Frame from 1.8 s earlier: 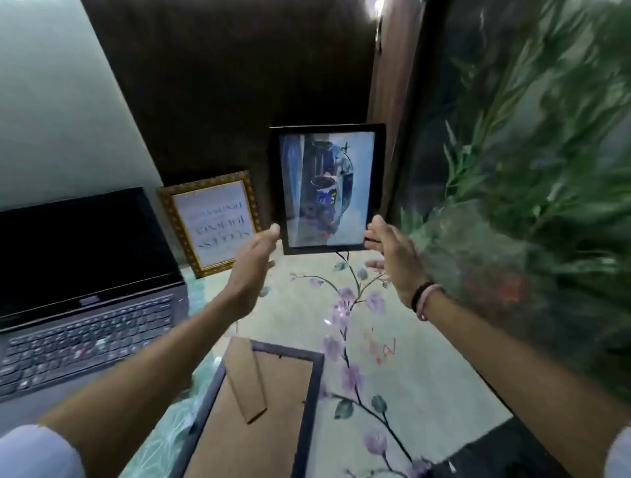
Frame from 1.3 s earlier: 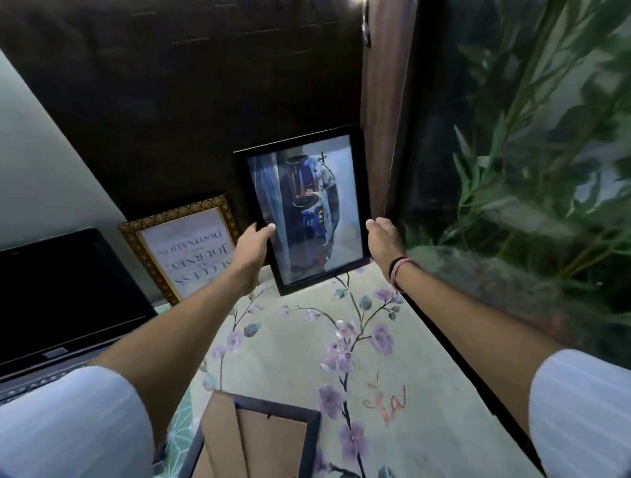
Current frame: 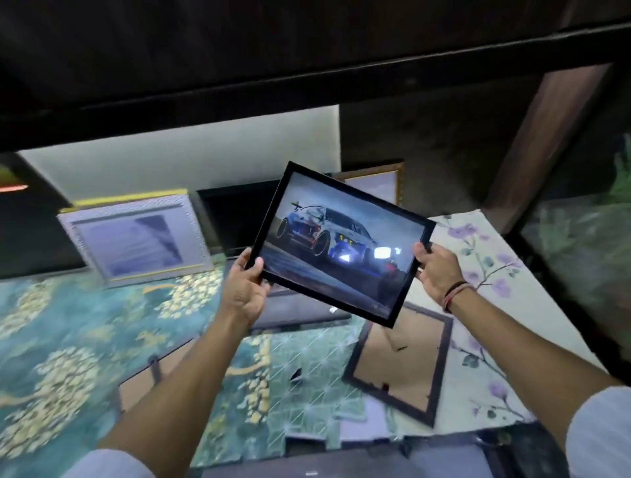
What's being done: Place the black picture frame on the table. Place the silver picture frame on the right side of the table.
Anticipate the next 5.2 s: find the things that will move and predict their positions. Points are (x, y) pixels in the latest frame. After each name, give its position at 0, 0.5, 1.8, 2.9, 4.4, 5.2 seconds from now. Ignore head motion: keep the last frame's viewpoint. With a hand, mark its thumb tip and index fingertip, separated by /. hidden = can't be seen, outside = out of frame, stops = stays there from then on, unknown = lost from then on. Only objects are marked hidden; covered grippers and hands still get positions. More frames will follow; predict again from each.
black frame with car picture: (340, 244) (163, 328) (151, 334) stops
silver textured picture frame: (138, 239) (138, 239) (138, 239) (150, 257) (455, 190) (450, 179)
left hand: (267, 265)/(260, 252) (63, 364)/(72, 365) (80, 340)/(84, 331) (57, 291)/(64, 262) (460, 148)/(466, 123) (457, 135)/(468, 121)
right hand: (412, 247)/(408, 249) (251, 286)/(251, 296) (197, 279)/(210, 277) (202, 260)/(197, 259) (467, 253)/(468, 250) (462, 230)/(456, 227)

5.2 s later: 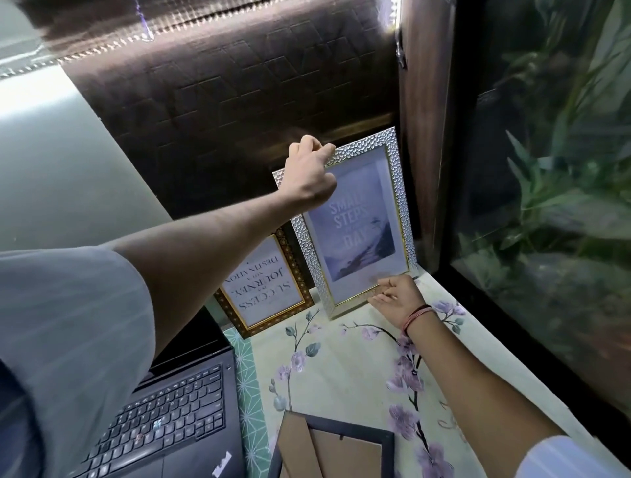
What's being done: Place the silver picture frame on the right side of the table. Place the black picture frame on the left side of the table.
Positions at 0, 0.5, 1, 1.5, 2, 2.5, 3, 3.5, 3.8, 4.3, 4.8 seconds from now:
silver textured picture frame: (352, 223) (350, 220) (352, 220) (363, 253) stops
left hand: (315, 179)/(329, 158) (310, 180)/(330, 147) (291, 199)/(302, 165) (183, 380)/(188, 346) outside outside outside outside outside outside outside
right hand: (379, 285)/(372, 283) (378, 284)/(371, 282) (361, 311)/(364, 313) (236, 387)/(237, 381) outside outside outside (51, 413)/(56, 403) (32, 414)/(41, 394) (28, 426)/(58, 396) (74, 454)/(61, 458)

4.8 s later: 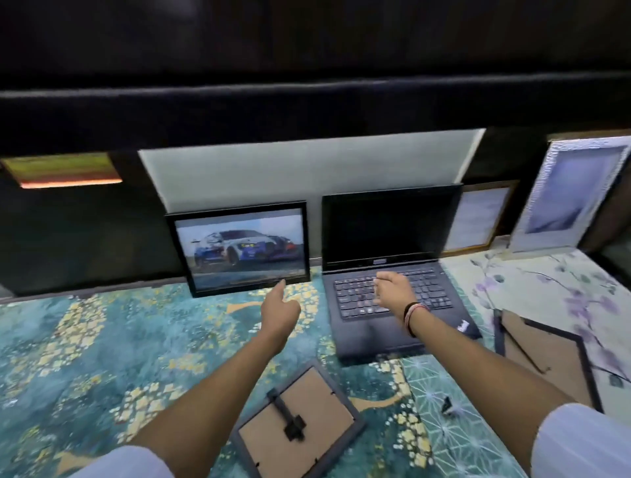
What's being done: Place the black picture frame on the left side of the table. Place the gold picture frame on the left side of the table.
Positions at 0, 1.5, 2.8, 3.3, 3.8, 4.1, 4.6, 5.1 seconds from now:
gold 'Success' picture frame: (477, 219) (470, 224) (334, 295) (238, 294) (146, 287) (133, 270) (131, 268) (137, 264)
left hand: (291, 308)/(281, 282) (489, 251)/(452, 233) (330, 361)/(319, 340) (206, 367)/(198, 358) (143, 360)/(135, 355) (133, 334)/(122, 320) (141, 325)/(127, 316) (141, 312)/(133, 297)
right hand: (376, 289)/(375, 288) (509, 237)/(503, 223) (402, 307)/(396, 310) (278, 266)/(273, 268) (145, 241)/(132, 241) (120, 234)/(108, 220) (122, 242)/(112, 224) (129, 245)/(121, 223)

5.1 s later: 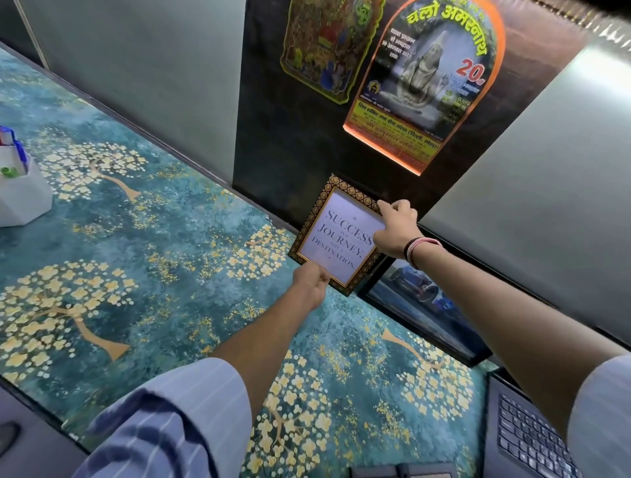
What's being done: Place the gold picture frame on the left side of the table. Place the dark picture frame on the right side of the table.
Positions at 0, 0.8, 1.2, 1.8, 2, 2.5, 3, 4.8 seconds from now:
left hand: (327, 284)/(328, 265) (335, 294)/(337, 279) (350, 307)/(353, 298) (446, 468)/(433, 434) outside outside outside outside
right hand: (381, 234)/(380, 206) (375, 245)/(380, 227) (396, 281)/(394, 266) outside/(497, 471) outside outside outside outside

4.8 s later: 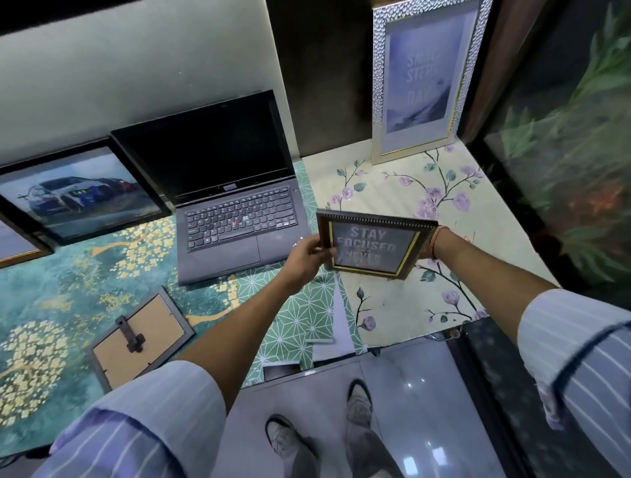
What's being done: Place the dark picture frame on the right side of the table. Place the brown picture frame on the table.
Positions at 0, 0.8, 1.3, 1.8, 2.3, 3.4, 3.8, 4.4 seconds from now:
dark 'Stay Focused' picture frame: (373, 244) (373, 236) (376, 234) (388, 229) stops
brown 'Great Things' picture frame: (141, 342) (141, 342) (141, 342) (141, 342) (142, 343) (125, 331) (95, 308) (95, 305)
left hand: (333, 251)/(339, 246) (329, 265)/(337, 248) (310, 278)/(302, 249) (130, 346)/(131, 342) (94, 368)/(88, 359) (76, 316)/(95, 318) (28, 340)/(77, 328) (44, 357)/(75, 347)
right hand: (413, 229)/(401, 232) (421, 234)/(396, 233) (398, 280)/(383, 286) (203, 314)/(208, 329) (163, 324)/(187, 323) (154, 306)/(149, 307) (122, 258)/(129, 275) (134, 286)/(160, 288)

